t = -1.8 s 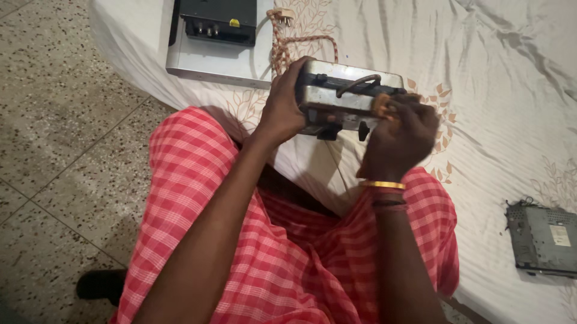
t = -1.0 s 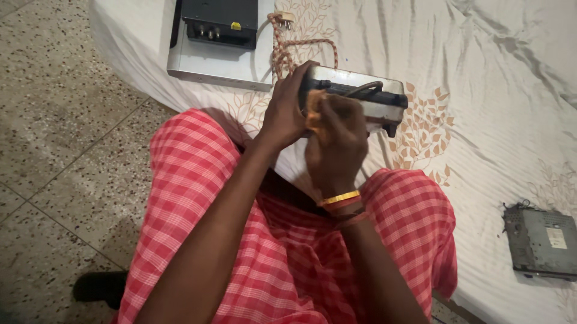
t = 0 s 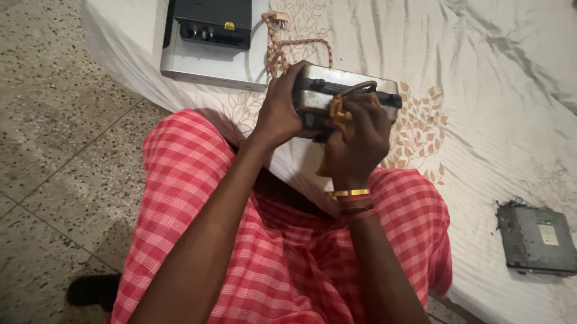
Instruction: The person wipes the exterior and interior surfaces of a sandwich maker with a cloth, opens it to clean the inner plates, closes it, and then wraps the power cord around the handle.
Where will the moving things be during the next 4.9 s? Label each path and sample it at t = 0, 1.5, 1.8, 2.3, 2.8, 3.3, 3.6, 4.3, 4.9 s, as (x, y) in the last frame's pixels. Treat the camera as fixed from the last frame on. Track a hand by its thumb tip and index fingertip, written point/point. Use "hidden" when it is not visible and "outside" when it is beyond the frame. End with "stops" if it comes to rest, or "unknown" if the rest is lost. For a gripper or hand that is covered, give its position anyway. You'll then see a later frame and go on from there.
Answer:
orange cloth: (340, 115) (331, 115) (374, 114) (339, 113) (345, 109) (358, 110) (346, 112) (354, 112) (343, 114)
right hand: (344, 124)/(345, 103) (333, 130)/(335, 105) (376, 123)/(380, 105) (345, 126)/(344, 102) (348, 121)/(349, 98) (362, 119)/(363, 101) (355, 123)/(353, 106) (357, 123)/(359, 100) (346, 125)/(346, 96)

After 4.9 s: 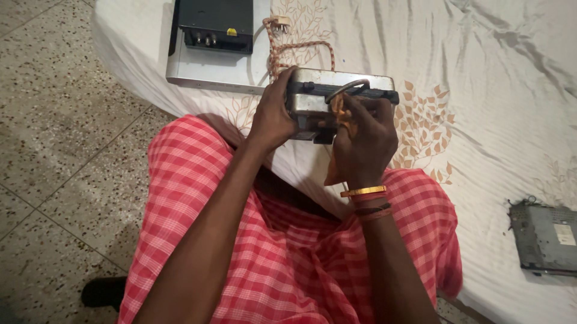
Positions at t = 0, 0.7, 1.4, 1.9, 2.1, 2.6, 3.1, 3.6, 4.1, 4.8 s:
orange cloth: (342, 113) (339, 115) (337, 116) (347, 114) (344, 112) (334, 114) (352, 119) (361, 117) (358, 118) (337, 114)
right hand: (345, 124)/(345, 96) (346, 121)/(342, 100) (341, 126)/(339, 100) (351, 120)/(350, 100) (352, 122)/(350, 101) (343, 125)/(338, 106) (360, 120)/(355, 105) (367, 120)/(366, 107) (368, 123)/(367, 110) (345, 125)/(341, 109)

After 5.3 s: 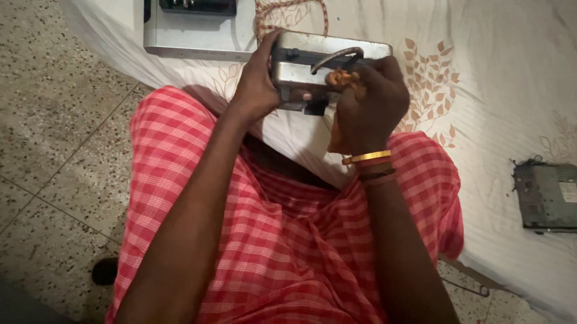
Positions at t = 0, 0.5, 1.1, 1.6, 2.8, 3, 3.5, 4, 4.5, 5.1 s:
orange cloth: (343, 83) (363, 79) (378, 113) (363, 121) (395, 104) (376, 64) (385, 65) (377, 100) (377, 88) (408, 101)
left hand: (314, 101)/(281, 26) (312, 98)/(280, 23) (309, 97)/(276, 25) (308, 98)/(278, 28) (309, 104)/(281, 32) (310, 106)/(279, 32) (311, 109)/(286, 36) (312, 111)/(285, 37) (306, 106)/(280, 34) (309, 104)/(281, 31)
right hand: (354, 87)/(355, 71) (374, 77)/(376, 72) (401, 78)/(408, 77) (393, 72)/(392, 84) (424, 55)/(436, 53) (378, 77)/(371, 60) (387, 73)/(384, 63) (402, 80)/(394, 65) (395, 76)/(389, 60) (471, 69)/(456, 63)

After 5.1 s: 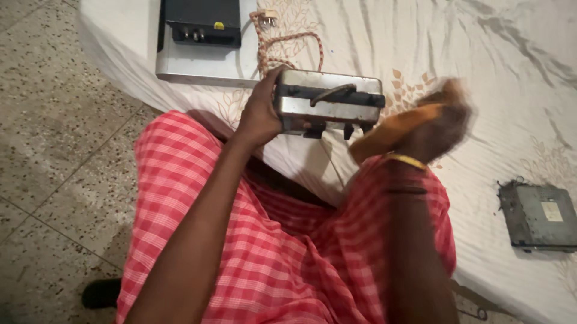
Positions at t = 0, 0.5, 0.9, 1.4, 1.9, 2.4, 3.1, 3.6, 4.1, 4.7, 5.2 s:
silver and black sandwich maker: (328, 99) (329, 102) (329, 102) (333, 106) (326, 100) (331, 106) (334, 110) (335, 110) (336, 110) (330, 107) (331, 107)
orange cloth: (401, 126) (406, 55) (349, 85) (314, 77) (315, 77) (294, 77) (374, 101) (297, 79) (369, 98) (371, 110) (363, 108)
left hand: (311, 128)/(287, 63) (311, 129)/(286, 68) (314, 128)/(289, 65) (316, 134)/(295, 70) (312, 127)/(287, 66) (314, 129)/(296, 78) (315, 135)/(297, 72) (313, 125)/(298, 81) (318, 135)/(301, 70) (314, 131)/(291, 69) (314, 133)/(296, 70)
right hand: (456, 98)/(443, 93) (388, 47)/(391, 38) (346, 102)/(347, 83) (323, 89)/(309, 73) (327, 79)/(311, 65) (310, 80)/(295, 67) (380, 85)/(371, 80) (293, 73)/(284, 63) (370, 73)/(362, 76) (386, 100)/(393, 82) (357, 101)/(364, 92)

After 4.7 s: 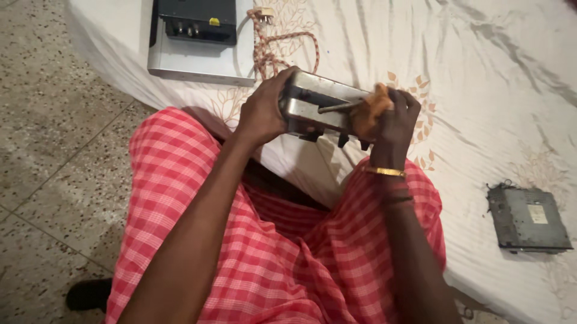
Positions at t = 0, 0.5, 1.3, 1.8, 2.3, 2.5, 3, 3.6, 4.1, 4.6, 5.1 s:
orange cloth: (371, 111) (366, 109) (358, 108) (356, 106) (314, 108) (328, 109) (369, 106) (306, 71) (331, 81) (350, 100) (311, 85)
left hand: (314, 131)/(293, 67) (314, 132)/(297, 68) (316, 132)/(299, 66) (314, 132)/(297, 68) (308, 128)/(299, 67) (313, 130)/(296, 69) (317, 134)/(301, 68) (315, 136)/(302, 75) (310, 131)/(294, 67) (314, 139)/(304, 72) (311, 136)/(302, 72)
right hand: (387, 101)/(394, 83) (360, 101)/(367, 92) (355, 100)/(359, 96) (356, 103)/(361, 94) (302, 122)/(296, 119) (328, 106)/(328, 100) (374, 96)/(376, 91) (298, 66)/(309, 47) (330, 66)/(330, 66) (355, 105)/(348, 79) (319, 89)/(309, 70)

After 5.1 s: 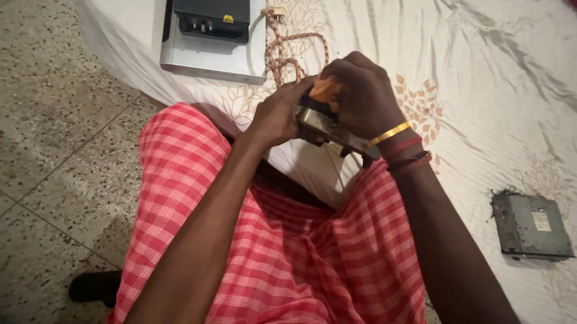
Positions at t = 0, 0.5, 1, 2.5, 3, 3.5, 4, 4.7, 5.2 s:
silver and black sandwich maker: (343, 121) (343, 123) (339, 118) (336, 111) (334, 110) (328, 108) (326, 106) (319, 100) (317, 99)
orange cloth: (326, 92) (313, 78) (361, 103) (393, 111) (396, 113) (389, 115) (378, 124) (380, 115) (378, 118)
left hand: (322, 142)/(316, 78) (321, 146)/(317, 91) (320, 138)/(310, 74) (313, 136)/(300, 72) (311, 135)/(294, 70) (308, 134)/(288, 68) (305, 130)/(285, 70) (301, 125)/(282, 70) (298, 124)/(278, 68)
right hand: (334, 96)/(326, 77) (313, 83)/(308, 67) (367, 111)/(363, 96) (395, 116)/(401, 100) (402, 107)/(400, 99) (395, 111)/(391, 107) (380, 113)/(379, 107) (382, 120)/(388, 107) (378, 126)/(382, 107)

